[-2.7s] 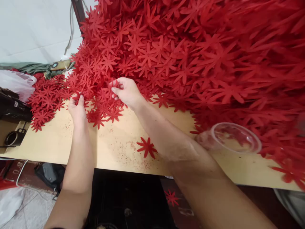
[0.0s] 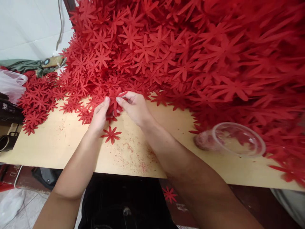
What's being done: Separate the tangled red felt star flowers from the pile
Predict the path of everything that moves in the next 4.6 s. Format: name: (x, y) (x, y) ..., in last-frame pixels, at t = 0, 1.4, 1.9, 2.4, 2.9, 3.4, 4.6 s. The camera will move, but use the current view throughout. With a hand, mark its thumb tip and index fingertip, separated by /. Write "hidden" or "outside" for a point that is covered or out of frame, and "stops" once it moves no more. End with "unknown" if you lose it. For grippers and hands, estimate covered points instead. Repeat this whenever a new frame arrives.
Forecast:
red felt star flower: (111, 134) (111, 134) (108, 136) (109, 103) (116, 99) hidden hidden
red felt star flower: (114, 102) (127, 89) (128, 88) (119, 94) (121, 95) (107, 98) hidden
red felt star flower: hidden hidden hidden hidden hidden (130, 101) (131, 119)
left hand: (110, 97)/(117, 109) (103, 96)/(99, 92) (117, 135)/(118, 137) (114, 103)/(108, 96) (116, 103)/(113, 93) (107, 97)/(101, 102) (114, 99)/(107, 106)
right hand: (111, 97)/(115, 101) (126, 84)/(130, 91) (126, 84)/(130, 90) (115, 94)/(120, 96) (119, 94)/(123, 96) (123, 104)/(127, 105) (124, 89)/(126, 84)

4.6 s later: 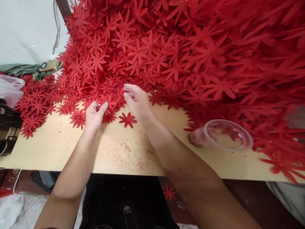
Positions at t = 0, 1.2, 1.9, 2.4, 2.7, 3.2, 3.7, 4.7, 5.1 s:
red felt star flower: hidden (112, 97) (119, 92) (112, 98) (105, 96) (110, 101) hidden hidden hidden
left hand: (110, 101)/(104, 108) (116, 103)/(110, 107) (99, 100)/(90, 95) (113, 102)/(109, 105) (105, 99)/(98, 104) (111, 101)/(105, 106) (113, 104)/(105, 104) (106, 100)/(100, 94) (88, 96)/(84, 97)
right hand: (120, 91)/(122, 86) (114, 98)/(115, 100) (119, 94)/(123, 95) (113, 99)/(117, 97) (129, 85)/(129, 81) (111, 99)/(114, 98) (125, 86)/(127, 77) (112, 94)/(121, 103) (120, 90)/(126, 94)

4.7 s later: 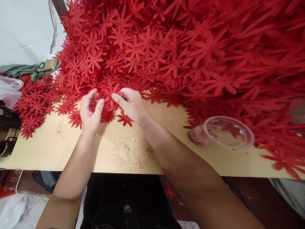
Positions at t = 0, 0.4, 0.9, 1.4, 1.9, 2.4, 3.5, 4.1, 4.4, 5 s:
red felt star flower: (125, 118) (125, 118) (123, 116) (113, 101) (112, 103) (111, 96) (116, 91) (110, 97) (127, 84) (112, 95)
left hand: (103, 99)/(98, 93) (86, 95)/(82, 97) (90, 102)/(91, 96) (114, 105)/(111, 98) (110, 103)/(108, 100) (94, 96)/(91, 98) (112, 102)/(107, 106) (108, 101)/(105, 105) (86, 94)/(85, 101) (95, 96)/(94, 99)
right hand: (109, 92)/(119, 101) (118, 89)/(124, 93) (125, 121)/(126, 119) (112, 102)/(113, 105) (108, 105)/(112, 103) (109, 97)/(117, 103) (115, 92)/(120, 95) (106, 99)/(111, 102) (123, 87)/(127, 91) (110, 97)/(115, 100)

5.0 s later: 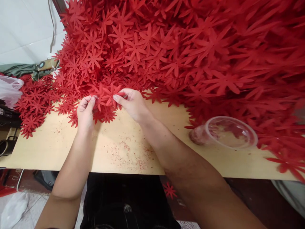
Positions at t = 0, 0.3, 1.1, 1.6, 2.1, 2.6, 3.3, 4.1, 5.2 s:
red felt star flower: (112, 95) (111, 97) (99, 99) (105, 99) (106, 98) (109, 94) (107, 100) (107, 102) hidden
left hand: (95, 96)/(94, 99) (87, 96)/(80, 91) (100, 98)/(95, 101) (102, 97)/(104, 105) (104, 98)/(104, 104) (90, 97)/(85, 91) (106, 99)/(104, 105) (98, 97)/(94, 96) (93, 98)/(96, 100)
right hand: (110, 97)/(114, 100) (111, 99)/(113, 99) (106, 101)/(110, 102) (107, 98)/(109, 100) (106, 100)/(109, 101) (113, 97)/(115, 97) (107, 97)/(114, 106) (108, 103)/(111, 102) (112, 101)/(113, 99)

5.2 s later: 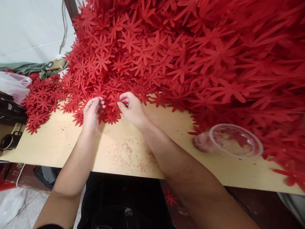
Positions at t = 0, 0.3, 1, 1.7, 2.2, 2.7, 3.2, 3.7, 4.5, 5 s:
red felt star flower: hidden hidden (130, 102) (120, 135) (120, 135) (103, 110) (93, 113) (103, 115) (120, 118) (123, 119)
left hand: (99, 98)/(101, 100) (108, 100)/(106, 99) (99, 100)/(98, 99) (69, 99)/(61, 95) (47, 92)/(50, 91) (82, 97)/(82, 104) (90, 105)/(89, 98) (114, 104)/(125, 93) (114, 109)/(122, 108) (115, 111)/(125, 109)
right hand: (117, 103)/(118, 100) (118, 100)/(121, 102) (123, 95)/(131, 103) (121, 100)/(121, 100) (114, 124)/(119, 125) (105, 112)/(104, 113) (107, 104)/(108, 102) (119, 99)/(114, 84) (218, 129)/(202, 131) (193, 139)/(200, 147)

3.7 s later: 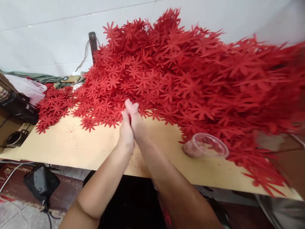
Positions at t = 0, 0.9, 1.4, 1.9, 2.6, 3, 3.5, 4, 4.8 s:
red felt star flower: (111, 120) (125, 124) (128, 125) (129, 127) (136, 125) (138, 126) (142, 127) (140, 131) (157, 128)
left hand: (124, 110)/(132, 104) (121, 117)/(128, 116) (121, 119)/(130, 117) (124, 122)/(129, 117) (130, 115)/(140, 110) (129, 115)/(137, 107) (135, 113)/(149, 105) (132, 112)/(137, 102) unknown
right hand: (130, 106)/(124, 97) (198, 131)/(189, 136) (184, 146)/(190, 154) unknown

